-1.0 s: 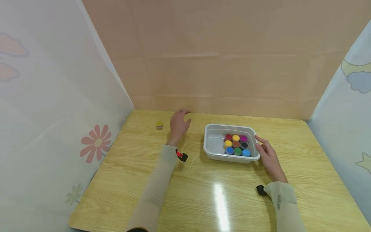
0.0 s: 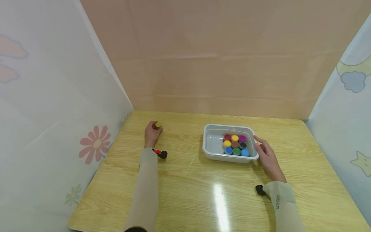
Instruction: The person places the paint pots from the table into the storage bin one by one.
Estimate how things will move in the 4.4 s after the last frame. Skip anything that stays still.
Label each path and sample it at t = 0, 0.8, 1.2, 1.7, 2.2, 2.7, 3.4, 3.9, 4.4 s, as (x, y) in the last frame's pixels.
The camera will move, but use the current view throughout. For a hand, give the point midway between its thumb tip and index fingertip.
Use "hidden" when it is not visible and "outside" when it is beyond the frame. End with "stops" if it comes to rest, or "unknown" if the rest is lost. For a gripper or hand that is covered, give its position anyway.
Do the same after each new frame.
paint pot with ochre lid: (158, 126) (158, 126) (160, 126) (173, 122) (185, 121) (194, 122) (206, 124) (211, 127) (215, 130)
left hand: (161, 125) (161, 126) (164, 126) (178, 122) (190, 122) (198, 123) (210, 124) (215, 126) (222, 131)

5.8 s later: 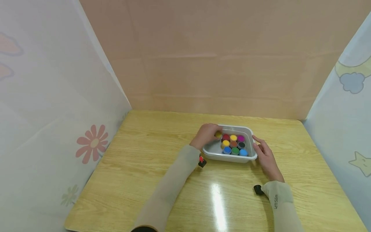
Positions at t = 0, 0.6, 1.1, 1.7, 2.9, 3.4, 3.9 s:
left hand: (225, 138) (225, 139) (226, 139) (226, 138) (211, 136) stops

